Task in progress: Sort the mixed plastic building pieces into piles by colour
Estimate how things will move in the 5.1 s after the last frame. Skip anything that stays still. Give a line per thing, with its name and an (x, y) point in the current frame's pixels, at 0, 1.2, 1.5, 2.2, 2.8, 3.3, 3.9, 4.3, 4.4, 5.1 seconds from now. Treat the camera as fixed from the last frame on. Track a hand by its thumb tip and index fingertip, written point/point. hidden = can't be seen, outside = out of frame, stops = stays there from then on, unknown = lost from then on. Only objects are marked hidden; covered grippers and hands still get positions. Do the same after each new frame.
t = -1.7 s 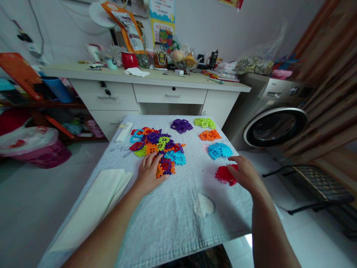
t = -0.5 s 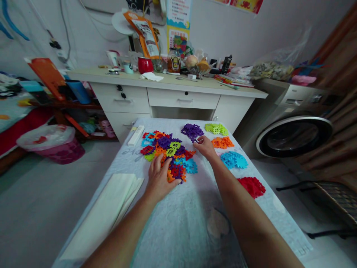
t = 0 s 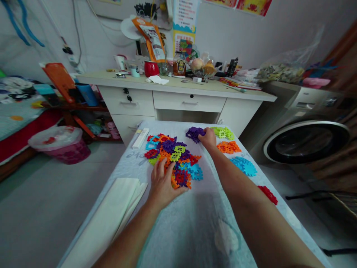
red plastic building piece: (194, 159) (195, 161) (194, 159) (206, 171) (211, 178) (241, 193) (239, 194) stops
light blue plastic building piece: (195, 170) (195, 170) (195, 170) (195, 170) (195, 170) (195, 170) (195, 170) (194, 170) (195, 170) (241, 163)
right hand: (201, 136)/(203, 132) (190, 167)/(192, 159) (193, 161)/(192, 161) (208, 165)/(206, 172) (214, 185)/(211, 179) (245, 197)/(238, 189) (212, 184)/(211, 174) (196, 177)/(193, 165) (196, 177)/(194, 166) (240, 166)/(241, 163)

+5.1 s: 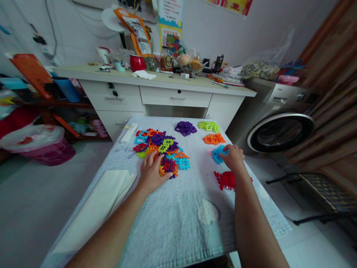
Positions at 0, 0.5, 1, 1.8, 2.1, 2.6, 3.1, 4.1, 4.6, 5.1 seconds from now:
light blue plastic building piece: (184, 164) (184, 164) (184, 164) (183, 164) (185, 165) (192, 158) (211, 155) (212, 154) (212, 154) hidden
orange triangular building piece: (182, 156) (182, 156) (182, 156) (182, 156) (182, 156) (182, 156) (182, 156) (183, 156) (187, 154) (193, 149)
right hand: (222, 153)/(223, 151) (225, 155)/(226, 152) (224, 155)/(222, 151) (184, 169)/(180, 157) (184, 171)/(182, 159) (191, 163)/(192, 152) (212, 158)/(211, 150) (188, 160)/(186, 157) (193, 158)/(190, 154) (198, 153)/(196, 150)

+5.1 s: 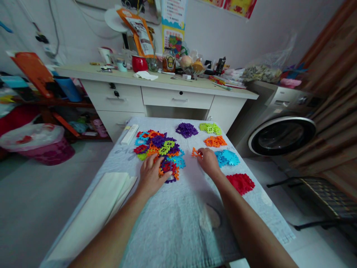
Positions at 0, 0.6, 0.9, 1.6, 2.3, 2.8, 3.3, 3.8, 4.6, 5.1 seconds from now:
orange triangular building piece: (196, 153) (217, 138) (215, 138) hidden hidden hidden hidden hidden hidden hidden
purple square lattice piece: hidden hidden hidden (173, 151) (174, 153) (174, 153) (186, 142) (188, 134) hidden hidden
left hand: (169, 171)/(164, 159) (169, 171)/(164, 159) (169, 171)/(164, 159) (169, 174)/(163, 158) (167, 172)/(157, 153) (167, 172)/(157, 153) (167, 173)/(158, 155) stops
right hand: (200, 156)/(197, 153) (220, 139)/(218, 139) (218, 138)/(216, 138) (179, 156)/(174, 148) (180, 159)/(178, 155) (180, 152)/(178, 151) (190, 144)/(191, 143) (189, 136)/(190, 133) (178, 142)/(174, 138) (176, 143)/(175, 142)

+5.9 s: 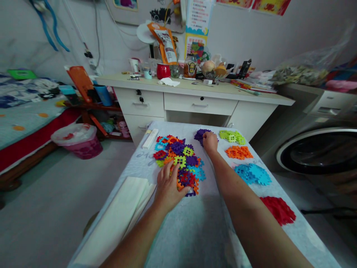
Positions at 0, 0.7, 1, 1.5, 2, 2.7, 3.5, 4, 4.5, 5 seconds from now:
purple plastic building piece: (189, 147) (189, 147) (190, 148) (191, 148) (195, 146) (203, 140) hidden hidden hidden hidden
red plastic building piece: hidden hidden hidden hidden hidden (191, 149) (189, 148) (193, 144) (243, 177) (273, 210)
right hand: (207, 139)/(202, 138) (193, 150)/(189, 146) (195, 151)/(191, 150) (193, 151)/(190, 149) (198, 143)/(199, 142) (206, 137)/(209, 137) (192, 151)/(192, 150) (200, 146)/(197, 146) (247, 174)/(241, 173) (271, 205)/(265, 206)

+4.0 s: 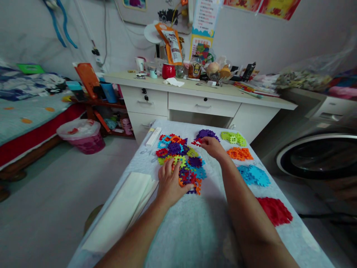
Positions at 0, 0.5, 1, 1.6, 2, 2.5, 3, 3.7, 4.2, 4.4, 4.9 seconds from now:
red plastic building piece: (196, 143) (244, 177) (272, 208) (284, 213) hidden hidden hidden hidden hidden hidden hidden
purple solid building piece: (195, 162) (195, 162) (195, 162) (195, 162) (195, 162) (192, 164) (207, 146) (211, 141) hidden hidden hidden
left hand: (190, 184)/(181, 162) (192, 184)/(182, 163) (190, 184)/(181, 163) (190, 184)/(183, 163) (192, 184)/(184, 163) (192, 187)/(184, 163) (191, 187)/(184, 164) (188, 176)/(180, 162) (187, 176)/(181, 162) (189, 179)/(185, 165) (179, 174)/(179, 166)
right hand: (202, 145)/(200, 146) (247, 174)/(242, 173) (269, 204)/(263, 205) (272, 205)/(263, 201) (215, 182)/(209, 174) (198, 170)/(193, 166) (211, 148)/(214, 145) (214, 142)/(216, 141) (199, 151)/(196, 151) (195, 154)/(192, 153) (199, 153)/(195, 153)

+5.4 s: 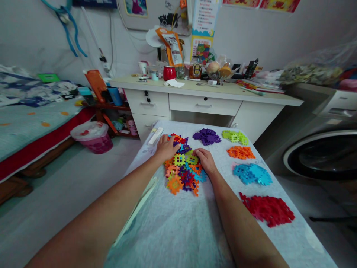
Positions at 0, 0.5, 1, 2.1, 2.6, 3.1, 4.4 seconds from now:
heap of mixed-colour building pieces: (180, 162) (182, 163) (183, 169) (181, 173) (182, 172) stops
red square building piece: hidden hidden hidden (187, 157) (187, 157) (186, 155) (254, 192)
left hand: (179, 147)/(174, 139) (183, 139)/(177, 136) (187, 148)/(184, 147) (184, 148)/(185, 150) (168, 153)/(167, 153) (173, 156)/(171, 152) (173, 157)/(172, 154)
right hand: (196, 151)/(193, 154) (196, 150)/(193, 152) (197, 150)/(194, 148) (198, 149)/(195, 151) (197, 151)/(194, 152) (190, 159)/(189, 154) (267, 197)/(260, 192)

